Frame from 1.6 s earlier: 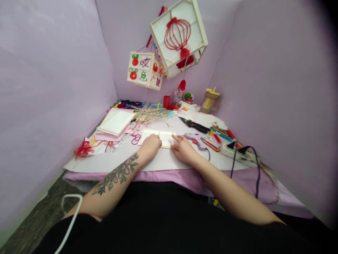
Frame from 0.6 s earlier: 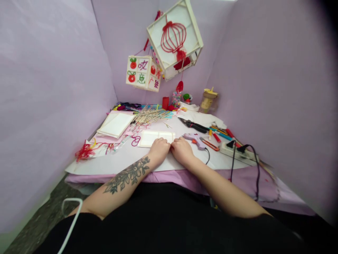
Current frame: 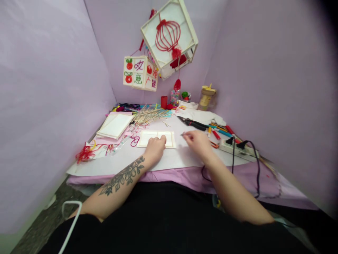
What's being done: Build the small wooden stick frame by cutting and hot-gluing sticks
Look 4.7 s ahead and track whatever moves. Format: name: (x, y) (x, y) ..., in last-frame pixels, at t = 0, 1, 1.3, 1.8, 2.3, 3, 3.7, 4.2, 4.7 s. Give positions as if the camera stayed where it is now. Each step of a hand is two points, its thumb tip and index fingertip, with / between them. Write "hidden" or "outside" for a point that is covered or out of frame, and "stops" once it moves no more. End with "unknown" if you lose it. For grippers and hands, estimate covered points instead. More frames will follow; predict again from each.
lavender hot glue gun: (191, 136) (193, 137) (189, 131) (173, 140) (171, 142) (172, 142) (176, 142) (182, 141) (185, 141)
short wooden stick: hidden hidden (156, 127) (159, 134) stops
left hand: (163, 145)/(165, 143) (166, 143)/(165, 145) (154, 125)/(154, 127) (156, 135)/(156, 138) stops
right hand: (185, 137)/(186, 137) (190, 141)/(198, 137) (186, 139)/(187, 138) (169, 146)/(172, 150) (168, 146)/(172, 152) (169, 147)/(174, 152) (172, 147)/(178, 152) (178, 146)/(184, 152) (181, 146)/(188, 152)

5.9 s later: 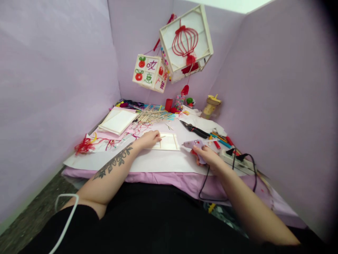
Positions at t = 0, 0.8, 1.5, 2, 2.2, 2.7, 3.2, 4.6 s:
left hand: (160, 138)/(158, 139) (171, 145)/(169, 146) (172, 146)/(170, 147) (160, 136)/(161, 135) (160, 139)/(161, 137) (160, 141)/(160, 139) (160, 142)/(160, 139) (160, 141)/(163, 141)
right hand: (192, 146)/(193, 154) (191, 143)/(193, 146) (189, 145)/(190, 148) (177, 154)/(169, 149) (172, 155)/(164, 147) (171, 155)/(166, 150) (172, 156)/(167, 150) (183, 152)/(179, 146)

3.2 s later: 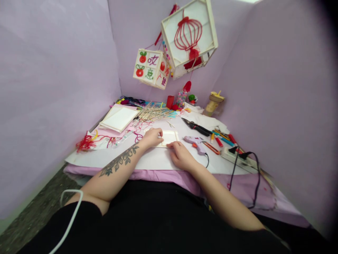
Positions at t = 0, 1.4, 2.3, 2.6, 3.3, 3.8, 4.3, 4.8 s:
left hand: (162, 139)/(161, 136) (161, 139)/(164, 139) (163, 140)/(167, 140) (161, 139)/(165, 138) (157, 139)/(160, 138) (158, 139)/(161, 139) (158, 137)/(162, 137) (167, 143)/(168, 142)
right hand: (174, 154)/(168, 148) (185, 150)/(181, 143) (181, 151)/(176, 143) (178, 146)/(175, 143) (171, 146)/(168, 144) (172, 146)/(167, 142) (172, 147)/(166, 143) (183, 143)/(180, 143)

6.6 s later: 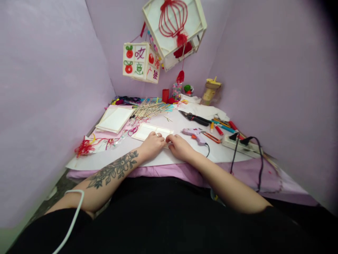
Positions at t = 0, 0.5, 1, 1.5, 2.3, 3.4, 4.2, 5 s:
wooden stick frame with white paper backing: (153, 135) (151, 134) (148, 134) (146, 134) (151, 133) (159, 132) (143, 142) (158, 138)
looped magenta cord: (133, 131) (133, 131) (133, 131) (133, 131) (133, 131) (133, 131) (133, 131) (133, 123)
left hand: (165, 146)/(163, 147) (162, 146)/(162, 147) (164, 146)/(163, 145) (164, 141)/(162, 143) (164, 141)/(163, 142) (166, 142)/(166, 142) (168, 144)/(167, 143) (133, 123)/(133, 123)
right hand: (172, 146)/(166, 143) (168, 147)/(167, 148) (167, 145)/(168, 145) (167, 144)/(166, 145) (168, 144)/(167, 145) (170, 142)/(166, 142) (171, 142)/(167, 143) (178, 153)/(178, 154)

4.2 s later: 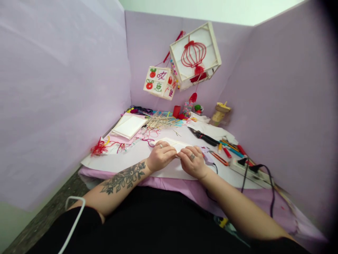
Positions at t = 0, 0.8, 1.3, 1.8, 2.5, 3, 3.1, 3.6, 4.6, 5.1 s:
wooden stick frame with white paper backing: (174, 150) (176, 150) (178, 150) (171, 151) (168, 153) (167, 152) (167, 153) (172, 150) stops
looped magenta cord: (149, 142) (147, 131) stops
left hand: (179, 156)/(177, 155) (146, 131)/(145, 131) (162, 144)/(168, 144) (164, 152)/(163, 151) (153, 158)/(156, 152) (148, 152)/(151, 148) (152, 146)/(155, 145) (172, 144)/(169, 144) (161, 160)/(163, 160) (153, 143)/(156, 144)
right hand: (182, 155)/(177, 155) (186, 167)/(185, 168) (201, 166)/(198, 164) (205, 156)/(201, 153) (180, 162)/(181, 154) (178, 160)/(181, 149) (181, 158)/(184, 148) (193, 159)/(192, 156) (189, 140)/(187, 142) (175, 129)/(176, 127)

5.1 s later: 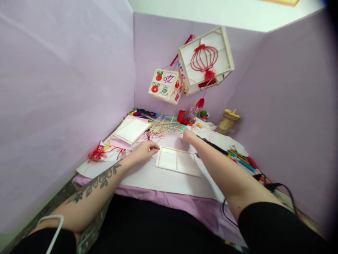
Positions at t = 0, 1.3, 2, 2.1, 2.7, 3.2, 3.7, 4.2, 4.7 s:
wooden stick frame with white paper backing: (177, 162) (178, 162) (181, 162) (181, 162) (181, 162) (181, 162) (184, 163) stops
left hand: (157, 151)/(160, 151) (160, 159)/(164, 160) (161, 162)/(163, 159) (161, 162)/(163, 159) (162, 162)/(163, 159) (161, 162)/(163, 160) (165, 159)/(167, 157) (183, 172)/(186, 171) (182, 171)/(186, 172)
right hand: (180, 136)/(182, 134) (170, 165)/(168, 168) (193, 169)/(191, 171) (194, 169)/(192, 171) (195, 171)/(192, 174) (192, 172)/(188, 175) (208, 165)/(201, 165) (202, 178)/(200, 179) (202, 178)/(197, 180)

